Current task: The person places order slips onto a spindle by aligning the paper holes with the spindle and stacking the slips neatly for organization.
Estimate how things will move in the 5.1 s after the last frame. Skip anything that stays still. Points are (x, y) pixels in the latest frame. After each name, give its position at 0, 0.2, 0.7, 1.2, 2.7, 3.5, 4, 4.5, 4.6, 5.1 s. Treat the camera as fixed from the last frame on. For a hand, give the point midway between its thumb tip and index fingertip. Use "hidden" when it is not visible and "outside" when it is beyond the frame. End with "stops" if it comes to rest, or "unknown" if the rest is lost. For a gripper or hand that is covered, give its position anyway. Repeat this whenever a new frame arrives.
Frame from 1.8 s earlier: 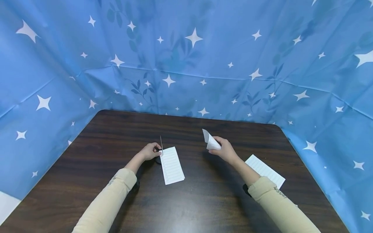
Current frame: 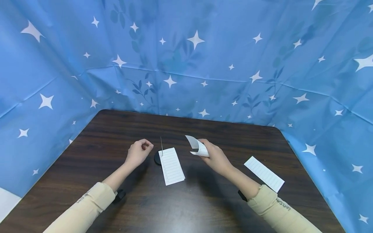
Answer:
white lined order slip: (200, 148) (197, 148) (187, 148) (184, 141) (171, 143) (170, 146) (170, 146) (170, 149) (170, 151) (170, 153)
left hand: (154, 146) (160, 149) (184, 147) (180, 148) (163, 134) (163, 136) (163, 136) (162, 138) (162, 140) (162, 142)
right hand: (201, 149) (198, 149) (190, 148) (193, 144) (177, 144) (176, 147) (176, 147) (176, 150) (177, 152) (180, 155)

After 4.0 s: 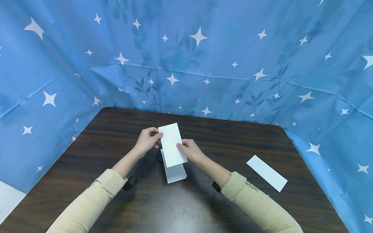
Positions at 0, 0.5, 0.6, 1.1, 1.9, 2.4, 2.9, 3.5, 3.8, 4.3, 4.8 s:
white lined order slip: (173, 144) (172, 147) (172, 149) (172, 152) (173, 160) (173, 163) stops
left hand: (165, 134) (164, 137) (164, 138) (164, 140) (163, 146) (163, 149) (163, 150) (162, 148) (161, 150) stops
right hand: (178, 145) (178, 148) (179, 150) (182, 153) (184, 160) (185, 163) (185, 164) (184, 162) (185, 162) (192, 161) (198, 159)

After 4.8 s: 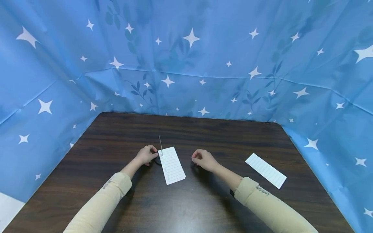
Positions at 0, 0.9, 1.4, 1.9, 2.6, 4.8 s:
right hand: (195, 160) (215, 161) (231, 160) (249, 159) (265, 163) unknown

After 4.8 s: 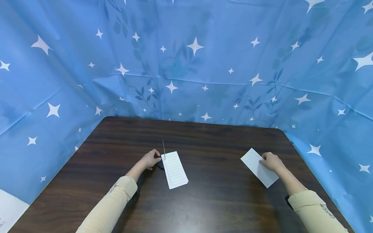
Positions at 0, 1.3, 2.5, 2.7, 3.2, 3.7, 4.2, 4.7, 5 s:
white lined order slip: hidden (233, 159) (202, 152) (198, 151) (184, 151) (177, 150) (174, 149) stops
left hand: (162, 158) (162, 158) (162, 158) (162, 157) (159, 154) (160, 143) (166, 139) stops

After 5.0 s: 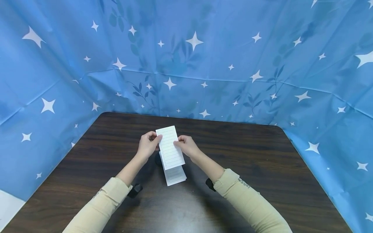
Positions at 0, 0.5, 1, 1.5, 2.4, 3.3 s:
white lined order slip: (170, 148) (170, 148) (171, 150) (171, 156) (172, 164) (173, 166)
left hand: (164, 137) (163, 136) (162, 139) (161, 144) (162, 152) (162, 155)
right hand: (176, 143) (177, 144) (178, 147) (180, 153) (181, 160) (185, 163)

